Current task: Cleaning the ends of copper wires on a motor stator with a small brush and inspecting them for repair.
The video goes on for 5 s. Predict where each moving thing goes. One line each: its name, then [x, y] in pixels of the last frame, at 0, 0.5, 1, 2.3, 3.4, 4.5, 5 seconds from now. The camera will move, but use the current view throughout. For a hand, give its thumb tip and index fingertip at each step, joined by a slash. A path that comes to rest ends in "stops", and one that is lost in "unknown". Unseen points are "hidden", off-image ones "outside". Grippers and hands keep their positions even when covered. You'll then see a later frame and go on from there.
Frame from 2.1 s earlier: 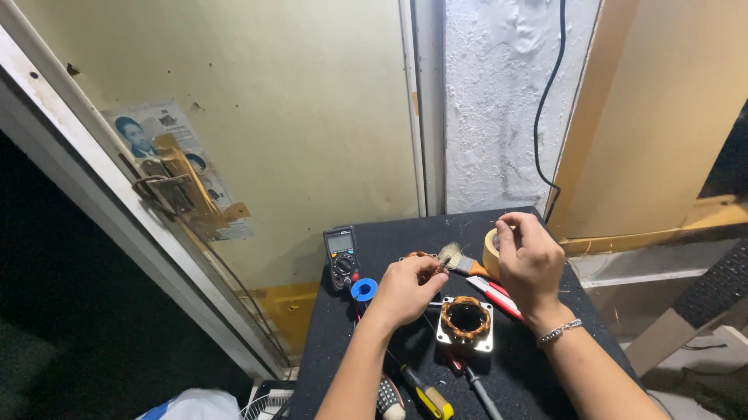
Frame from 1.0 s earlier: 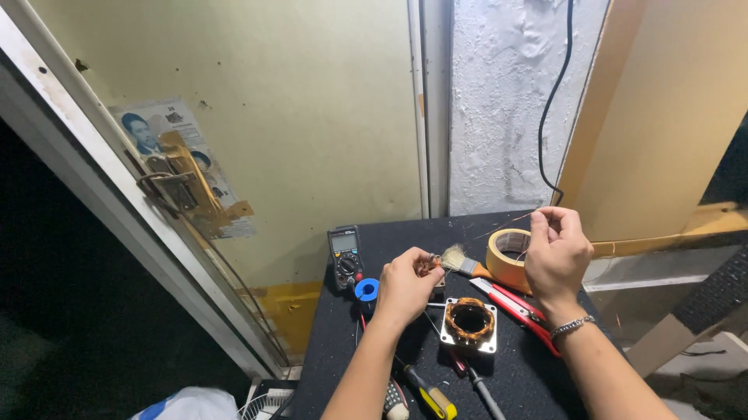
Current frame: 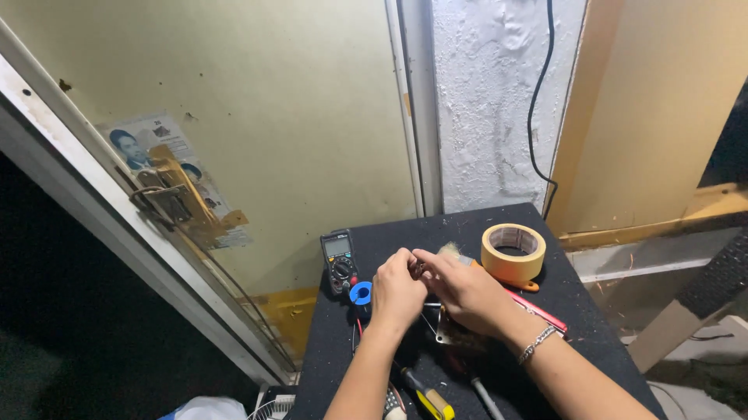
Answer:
metal motor rotor with shaft: [416, 273] [428, 278] [424, 277] [431, 285] [416, 271] stops
thin copper wire strand: [450, 252] [438, 266] [474, 241] [454, 259] hidden [460, 248] [453, 254]
left hand: [422, 277]/[412, 277] [436, 281]/[431, 277] [436, 282]/[432, 278] [444, 284]/[441, 285] [426, 270]/[425, 267] [434, 278]/[430, 284] [427, 273]/[428, 277]
right hand: [434, 282]/[413, 248] [439, 276]/[446, 273] [519, 214]/[515, 213] [461, 243]/[464, 245] [439, 265]/[426, 246] [487, 231]/[489, 238] [439, 270]/[426, 262]

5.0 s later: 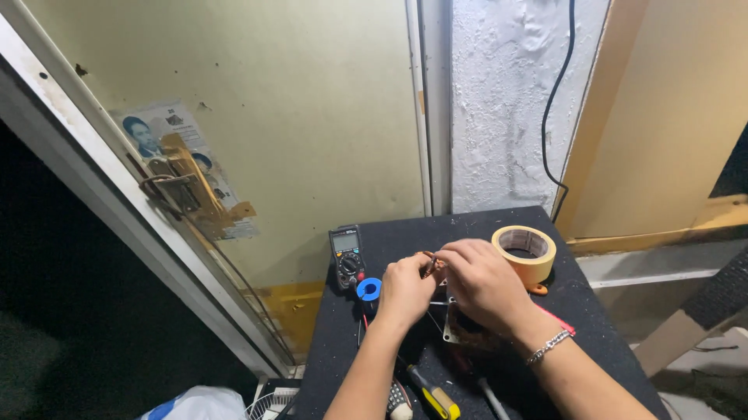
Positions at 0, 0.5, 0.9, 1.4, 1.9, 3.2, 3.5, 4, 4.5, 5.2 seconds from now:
metal motor rotor with shaft: [429, 271] [437, 280] [432, 278] [424, 316] [434, 289] [427, 313] [424, 311] [426, 308] [429, 302] [425, 302]
thin copper wire strand: [464, 252] [456, 258] [463, 259] [479, 249] [486, 241] [508, 236] [478, 237] [456, 259] [471, 243] [492, 224]
left hand: [437, 270]/[437, 275] [447, 292]/[447, 288] [446, 284]/[442, 282] [452, 290]/[449, 282] [451, 289]/[453, 278] [443, 281]/[440, 281] [442, 281]/[441, 273] [446, 285]/[441, 273] [447, 282]/[442, 274] [434, 277]/[432, 268]
right hand: [450, 268]/[437, 259] [465, 246]/[470, 248] [480, 236]/[483, 242] [505, 223]/[506, 230] [527, 215]/[526, 221] [579, 207]/[574, 214] [523, 233]/[517, 197] [464, 250]/[459, 250] [496, 228]/[490, 230] [533, 213]/[523, 214]

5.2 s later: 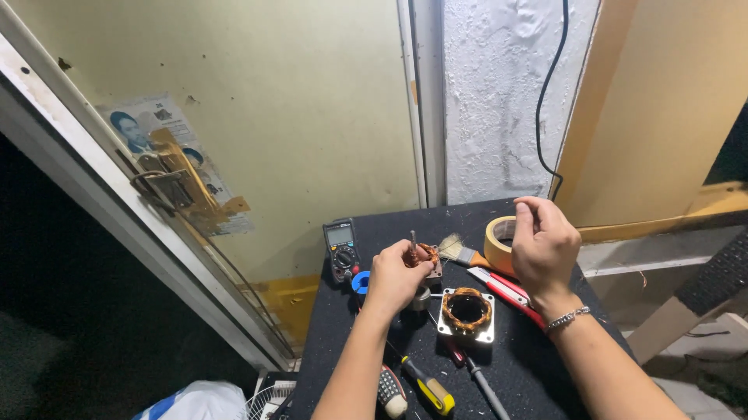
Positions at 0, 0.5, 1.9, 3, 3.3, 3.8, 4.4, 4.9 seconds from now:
thin copper wire strand: [485, 213] [499, 205] [469, 228] [469, 214] [475, 220] [474, 221] [439, 226] [434, 240]
left hand: [428, 268]/[426, 260] [428, 255]/[430, 259] [432, 270]/[439, 263] [434, 264]/[439, 260] [429, 257]/[426, 254] [391, 258]/[375, 243] [410, 233]/[412, 229] [418, 228]/[419, 221]
right hand: [526, 202]/[516, 203] [543, 205]/[535, 201] [501, 210]/[495, 212] [440, 259]/[442, 261] [492, 211]/[491, 215] [485, 224]/[483, 226] [465, 241]/[461, 236] [442, 259]/[436, 251]

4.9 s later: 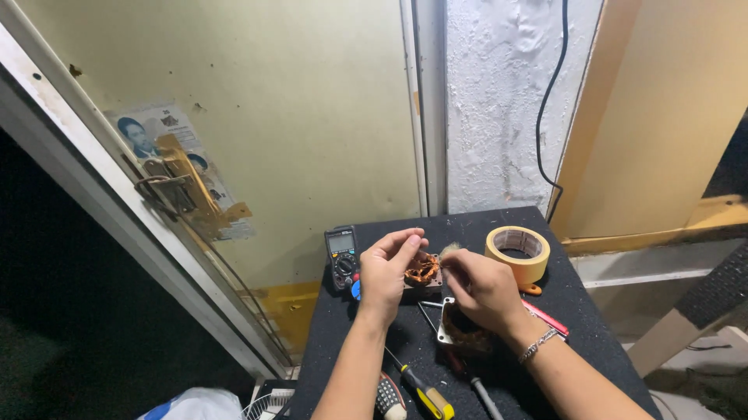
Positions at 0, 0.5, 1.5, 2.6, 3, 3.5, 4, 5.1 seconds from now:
thin copper wire strand: [436, 250] [439, 254] [442, 256] stops
left hand: [419, 238]/[421, 231] [435, 248]/[434, 243] [438, 254]/[442, 251] [438, 251]/[442, 254] [434, 249]/[441, 252] [438, 258]/[437, 255] [441, 261]/[439, 257] [437, 254]/[440, 253]
right hand: [443, 270]/[437, 262] [446, 255]/[441, 253] [438, 264]/[438, 262] [450, 256]/[447, 252] [444, 261]/[438, 257] [448, 268]/[442, 270] [452, 262]/[449, 262] [450, 259]/[447, 253]

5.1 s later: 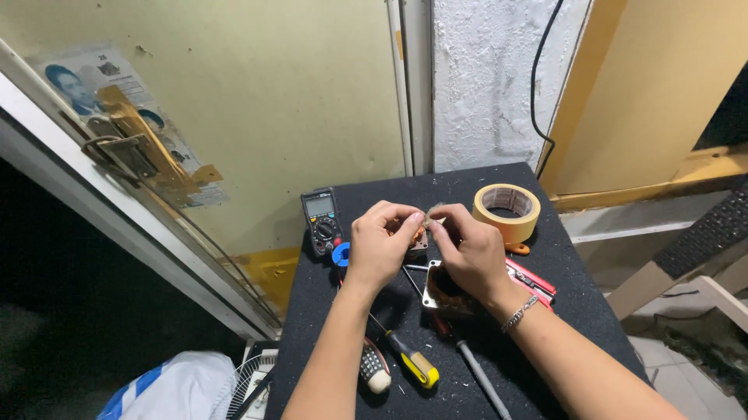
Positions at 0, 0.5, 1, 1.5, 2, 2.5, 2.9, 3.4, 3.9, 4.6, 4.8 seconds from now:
thin copper wire strand: [427, 220] [436, 218] [430, 211] [433, 211] [447, 195] [448, 188] [472, 226] [581, 290] outside outside outside
left hand: [419, 216]/[422, 214] [424, 220]/[427, 220] [414, 209]/[417, 213] [419, 212]/[423, 218] [401, 202]/[407, 206] [371, 196]/[378, 205] [379, 207]/[398, 217] outside/[551, 308] outside outside outside
right hand: [433, 221]/[429, 214] [446, 205]/[439, 209] [444, 208]/[438, 202] [442, 204]/[437, 212] [497, 179]/[488, 186] [546, 172]/[537, 176] [554, 216]/[535, 225] [669, 240]/[628, 266] outside/[738, 343] outside outside

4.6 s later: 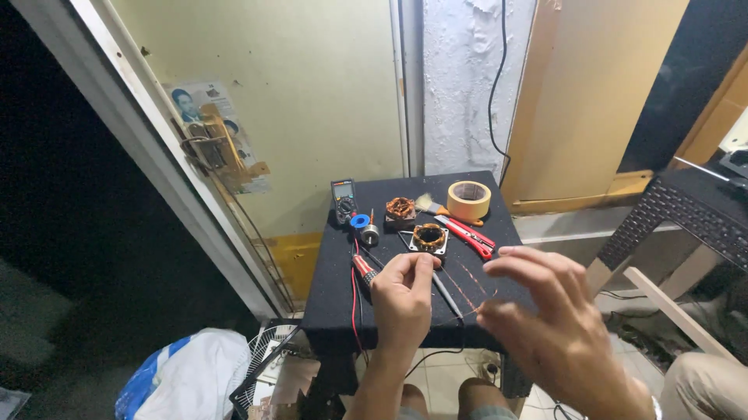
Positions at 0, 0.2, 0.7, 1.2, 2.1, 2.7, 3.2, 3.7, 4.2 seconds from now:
thin copper wire strand: [463, 292] [470, 303] [479, 300] [470, 307] [477, 326] [471, 301] [464, 278] [463, 293] [465, 298]
left hand: [425, 256]/[438, 264] [417, 258]/[429, 266] [441, 271]/[447, 270] [442, 275]/[446, 272] [427, 268]/[432, 281] [443, 280]/[447, 292] [434, 278]/[439, 286] [451, 290]/[457, 299] [458, 297]/[456, 294]
right hand: [478, 317]/[487, 312] [486, 339]/[489, 331] [525, 274]/[496, 280] [474, 294]/[468, 295] [454, 340]/[446, 334] [482, 253]/[483, 263] [478, 310]/[480, 280] [471, 290]/[467, 288] [471, 289]/[485, 294]

